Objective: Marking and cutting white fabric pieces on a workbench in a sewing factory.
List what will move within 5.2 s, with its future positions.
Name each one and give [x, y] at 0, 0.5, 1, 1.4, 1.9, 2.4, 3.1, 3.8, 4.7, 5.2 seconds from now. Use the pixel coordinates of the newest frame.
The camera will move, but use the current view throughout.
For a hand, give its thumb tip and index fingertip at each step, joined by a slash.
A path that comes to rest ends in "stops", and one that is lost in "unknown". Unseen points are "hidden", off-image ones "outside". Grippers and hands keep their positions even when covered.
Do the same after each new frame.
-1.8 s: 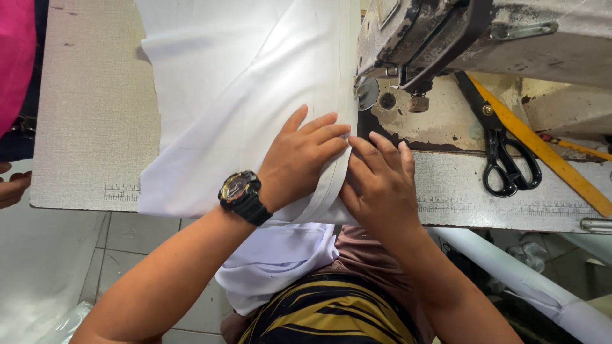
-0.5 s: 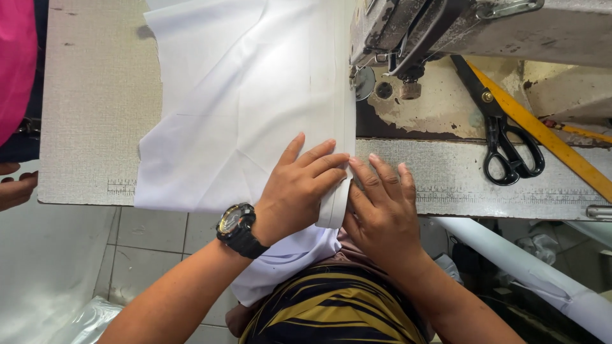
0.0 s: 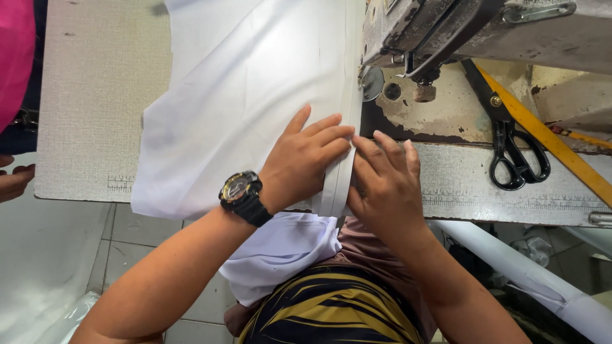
white fabric panel with zipper: [256, 91] [259, 77] [266, 90] [264, 92] [270, 80] [269, 84] [278, 67] [280, 56] [279, 8] outside
left hand: [344, 149]/[349, 148] [348, 117]/[352, 115] [338, 189]/[351, 183] [333, 188]/[351, 181] [332, 165]/[351, 156] [342, 185]/[352, 178] [349, 136]/[350, 134] [343, 144]/[349, 130] [356, 94]/[353, 53] [358, 79]/[339, 14]
right hand: [345, 176]/[351, 154] [346, 151]/[354, 131] [350, 212]/[350, 191] [347, 204]/[349, 187] [346, 188]/[353, 166] [346, 210]/[353, 191] [345, 160]/[353, 144] [347, 154]/[356, 143] [538, 156]/[525, 125] unknown

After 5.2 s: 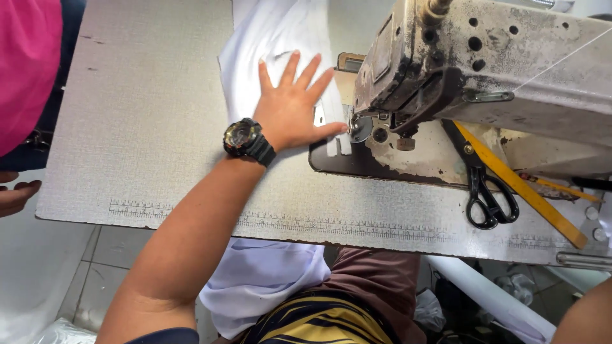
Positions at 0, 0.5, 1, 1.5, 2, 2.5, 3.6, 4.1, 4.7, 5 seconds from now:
white fabric panel with zipper: [273, 48] [178, 40] [196, 129] [195, 135] [233, 124] [195, 155] [177, 139] [192, 94] stops
black tailor's scissors: [476, 170] [476, 170] [467, 200] [334, 285] [460, 188] [470, 179] stops
left hand: [348, 126]/[332, 69] [257, 106]/[220, 54] [259, 213]/[260, 173] [260, 214]/[261, 175] [289, 138]/[311, 126] [272, 171]/[265, 137] [277, 132]/[278, 134] [319, 228]/[319, 213] [318, 225]/[316, 221] [317, 226]/[315, 221]

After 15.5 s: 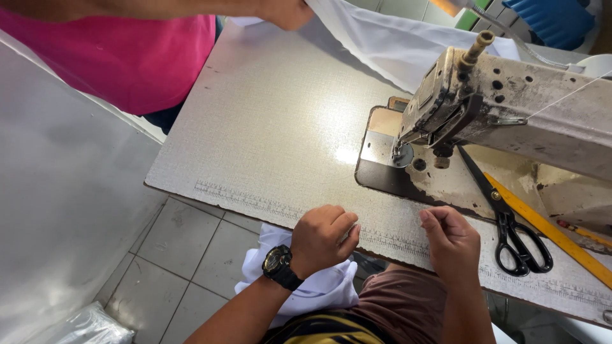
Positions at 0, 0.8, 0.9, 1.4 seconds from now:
left hand: [358, 226]/[353, 223] [356, 237]/[353, 235] [354, 243]/[353, 236] [351, 253]/[356, 234]

